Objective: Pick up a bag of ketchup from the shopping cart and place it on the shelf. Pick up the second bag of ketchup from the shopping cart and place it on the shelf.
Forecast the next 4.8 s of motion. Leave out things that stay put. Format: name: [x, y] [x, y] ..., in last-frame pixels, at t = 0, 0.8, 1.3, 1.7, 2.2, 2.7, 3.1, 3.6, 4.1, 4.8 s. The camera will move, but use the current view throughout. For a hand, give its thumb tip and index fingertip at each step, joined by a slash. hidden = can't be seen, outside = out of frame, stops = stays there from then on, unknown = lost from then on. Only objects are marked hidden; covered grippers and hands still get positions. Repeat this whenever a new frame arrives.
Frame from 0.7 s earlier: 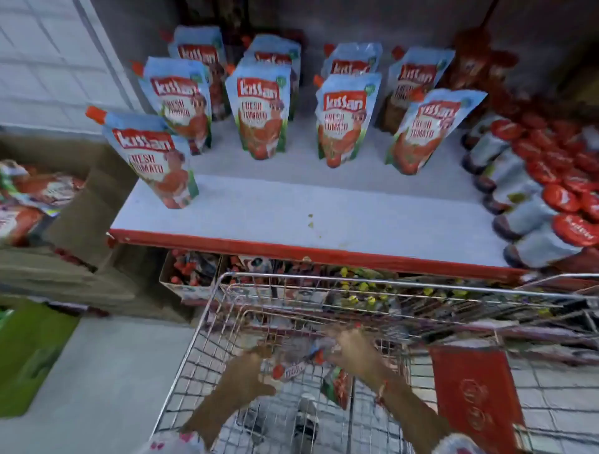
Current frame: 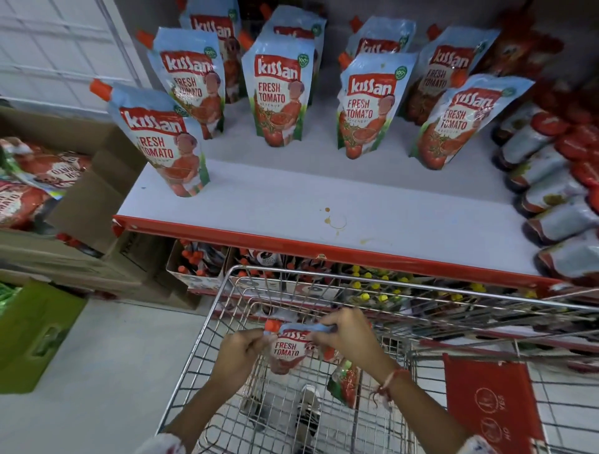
Kissan ketchup pouch: [290, 346] [277, 175] [271, 154] stops
Kissan ketchup pouch: [325, 352] [325, 352] [325, 352] [325, 352] [325, 352] [325, 352] [355, 324] [351, 329] [441, 298] [416, 156]
left hand: [273, 338]/[276, 345] [235, 144]/[226, 178] [243, 133]/[240, 154] [239, 135]/[232, 158] [232, 191]/[223, 179] [331, 355]/[322, 321] [340, 349]/[336, 340] [321, 329]/[324, 326] [349, 261]/[360, 259] [375, 137]/[381, 129]
right hand: [310, 335]/[316, 338] [303, 177]/[305, 152] [292, 155]/[298, 135] [289, 157]/[293, 137] [313, 196]/[321, 180] [353, 344]/[352, 315] [365, 328]/[362, 318] [362, 325]/[360, 321] [430, 265]/[420, 253] [435, 138]/[436, 130]

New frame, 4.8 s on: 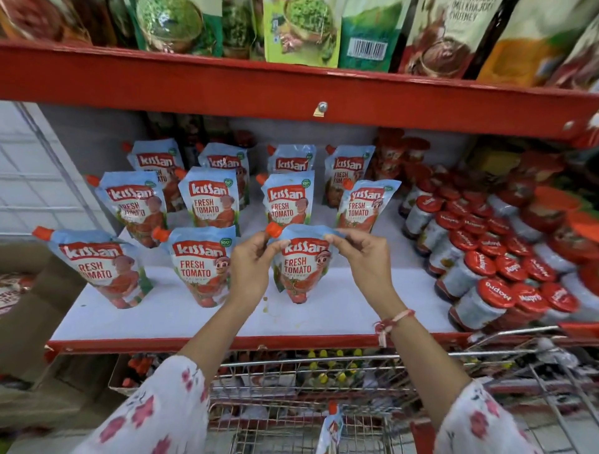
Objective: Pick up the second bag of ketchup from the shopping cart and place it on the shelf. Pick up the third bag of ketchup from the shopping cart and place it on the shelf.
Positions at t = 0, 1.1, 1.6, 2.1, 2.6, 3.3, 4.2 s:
Kissan ketchup pouch: [329, 433] [329, 433] [329, 433] outside outside [343, 412] [379, 266]
left hand: [283, 241]/[288, 234] [270, 281]/[263, 262] [292, 384]/[290, 373] [328, 440]/[320, 433] [312, 453]/[313, 447] [318, 406]/[326, 389] [357, 265]/[361, 259]
right hand: [328, 237]/[326, 232] [316, 276]/[321, 264] [338, 384]/[337, 378] outside outside [359, 436]/[359, 416] [389, 277]/[392, 267]

